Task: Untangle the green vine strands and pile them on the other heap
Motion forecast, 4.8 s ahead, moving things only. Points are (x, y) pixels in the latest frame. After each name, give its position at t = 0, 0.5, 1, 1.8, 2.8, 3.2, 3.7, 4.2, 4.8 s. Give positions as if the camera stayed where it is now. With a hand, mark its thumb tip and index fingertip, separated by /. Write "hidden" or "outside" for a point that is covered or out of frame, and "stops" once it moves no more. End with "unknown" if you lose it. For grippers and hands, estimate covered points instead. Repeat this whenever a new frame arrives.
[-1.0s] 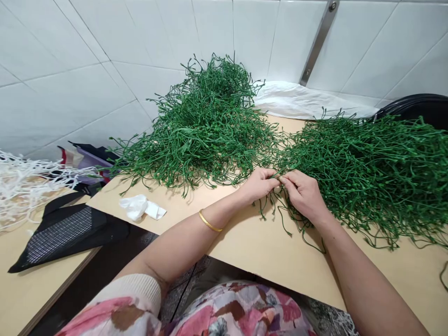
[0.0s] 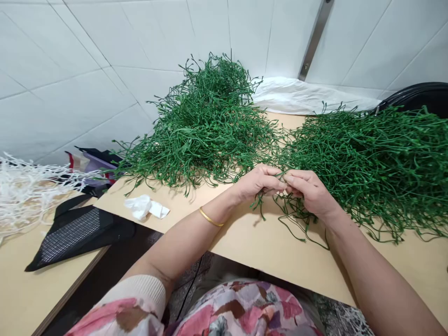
small bunch of green vine strands: (270, 189) (265, 183) (264, 187) (269, 187) (277, 202) (272, 189) (268, 193) stops
left hand: (286, 186)/(281, 190) (279, 162)/(279, 172) (281, 167)/(275, 169) (284, 168)/(279, 172) (293, 182)/(282, 183) (286, 168)/(279, 173) (285, 170)/(275, 176) (285, 176)/(276, 179) (287, 170)/(280, 181)
right hand: (286, 178)/(292, 192) (298, 165)/(297, 170) (306, 165)/(312, 150) (282, 177)/(282, 185) (302, 186)/(302, 201) (294, 170)/(297, 183) (291, 172)/(287, 168) (284, 176)/(286, 180) (284, 178)/(286, 184)

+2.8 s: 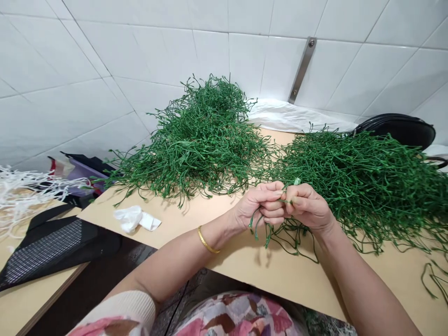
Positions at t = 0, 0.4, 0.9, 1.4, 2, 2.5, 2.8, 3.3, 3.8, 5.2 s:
small bunch of green vine strands: (270, 215) (265, 201) (261, 205) (260, 208) (261, 205) (251, 195) (245, 183) (253, 182) (258, 195) (265, 202)
left hand: (284, 196)/(274, 196) (278, 182)/(271, 186) (277, 183)/(268, 189) (277, 190)/(269, 192) (279, 184)/(272, 194) (259, 165)/(259, 172) (244, 153)/(247, 158) (259, 165)/(263, 169) (271, 176)/(269, 180) (279, 189)/(271, 191)
right hand: (292, 200)/(292, 214) (285, 185)/(288, 197) (283, 186)/(279, 182) (276, 189)/(278, 193) (276, 192)/(279, 197) (305, 180)/(297, 191) (267, 229)/(264, 209) (296, 203)/(291, 190) (299, 210)/(294, 192) (274, 202)/(268, 206)

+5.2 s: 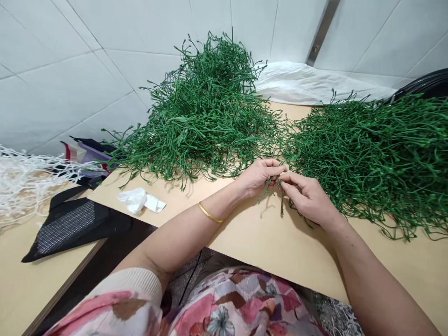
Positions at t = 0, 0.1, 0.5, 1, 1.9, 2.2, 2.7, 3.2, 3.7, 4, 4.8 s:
small bunch of green vine strands: (273, 185) (272, 186) (279, 185) (286, 179) (274, 174) (277, 178) (277, 184) (278, 175) (281, 188) (283, 189) (275, 176)
left hand: (290, 169)/(280, 173) (289, 169)/(280, 172) (290, 168)/(280, 176) (292, 168)/(279, 174) (276, 155)/(282, 160) (283, 161)/(286, 164) (282, 170)/(278, 173) (279, 159)/(286, 162) (281, 161)/(287, 167) (286, 164)/(290, 171) (282, 159)/(290, 160)
right hand: (283, 185)/(276, 188) (284, 184)/(275, 188) (286, 178)/(286, 187) (290, 175)/(291, 188) (298, 165)/(294, 174) (278, 177)/(279, 180) (285, 180)/(285, 188) (284, 175)/(283, 181) (278, 183)/(277, 189) (283, 190)/(289, 200) (339, 155)/(335, 156)

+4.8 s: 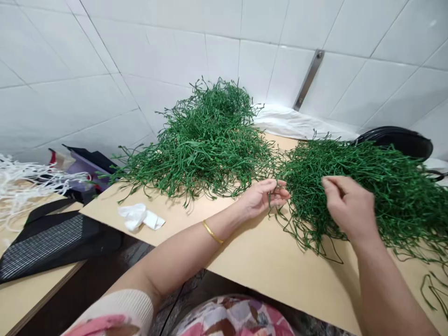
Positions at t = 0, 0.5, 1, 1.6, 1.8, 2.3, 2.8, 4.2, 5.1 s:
small bunch of green vine strands: (273, 197) (286, 198) (276, 214) (266, 187) (260, 195) (269, 202) stops
left hand: (278, 182)/(285, 184) (289, 193)/(290, 192) (285, 188)/(283, 190) (278, 179)/(270, 181) (280, 180)/(273, 181) (290, 198)/(285, 194) (284, 193)/(279, 191) (277, 195)/(276, 195) (281, 190)/(275, 190)
right hand: (323, 182)/(321, 182) (294, 181)/(295, 178) (279, 199)/(278, 199) (279, 200)/(279, 214) (295, 194)/(293, 194) (293, 194)/(291, 200) (294, 194)/(291, 200) (290, 199)/(286, 200) (295, 194)/(297, 187)

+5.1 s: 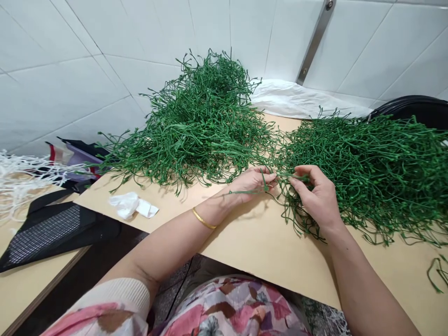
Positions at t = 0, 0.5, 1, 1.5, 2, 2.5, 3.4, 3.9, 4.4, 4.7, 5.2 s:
small bunch of green vine strands: (263, 187) (252, 179) (259, 190) (259, 186) (260, 186) (263, 191) (265, 195) (264, 196) (263, 188) (265, 193) (266, 197)
left hand: (278, 177)/(271, 176) (268, 164)/(263, 164) (278, 177)/(276, 175) (273, 178)/(273, 175) (278, 182)/(270, 179) (280, 188)/(269, 184) (279, 192)/(270, 185) (285, 193)/(271, 188) (279, 186)/(271, 182) (284, 190)/(275, 188) (286, 195)/(279, 195)
right hand: (293, 180)/(296, 172) (282, 190)/(281, 188) (304, 176)/(296, 179) (304, 177)/(297, 180) (291, 182)/(286, 184) (283, 192)/(277, 184) (285, 187)/(280, 184) (288, 192)/(282, 188) (288, 184)/(285, 189) (283, 188)/(276, 186) (289, 192)/(287, 198)

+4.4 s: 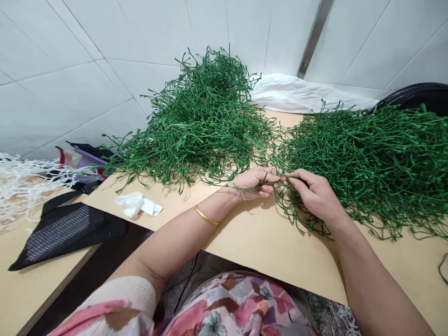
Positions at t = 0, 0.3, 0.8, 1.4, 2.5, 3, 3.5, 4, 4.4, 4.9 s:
small bunch of green vine strands: (265, 185) (267, 190) (267, 194) (259, 177) (263, 184) (248, 186) (252, 190) (256, 186) (263, 190) (266, 188)
left hand: (281, 182)/(272, 179) (285, 186)/(276, 185) (287, 191)/(281, 191) (277, 172)/(278, 174) (282, 172)/(283, 172) (272, 161)/(265, 165) (280, 168)/(269, 174) (282, 171)/(272, 176) (289, 179)/(279, 182) (286, 176)/(276, 181)
right hand: (290, 180)/(286, 185) (284, 184)/(278, 182) (291, 188)/(289, 194) (309, 168)/(302, 179) (290, 179)/(284, 174) (284, 238)/(282, 242) (288, 196)/(292, 207) (300, 177)/(293, 182) (284, 188)/(278, 182) (286, 184)/(276, 179)

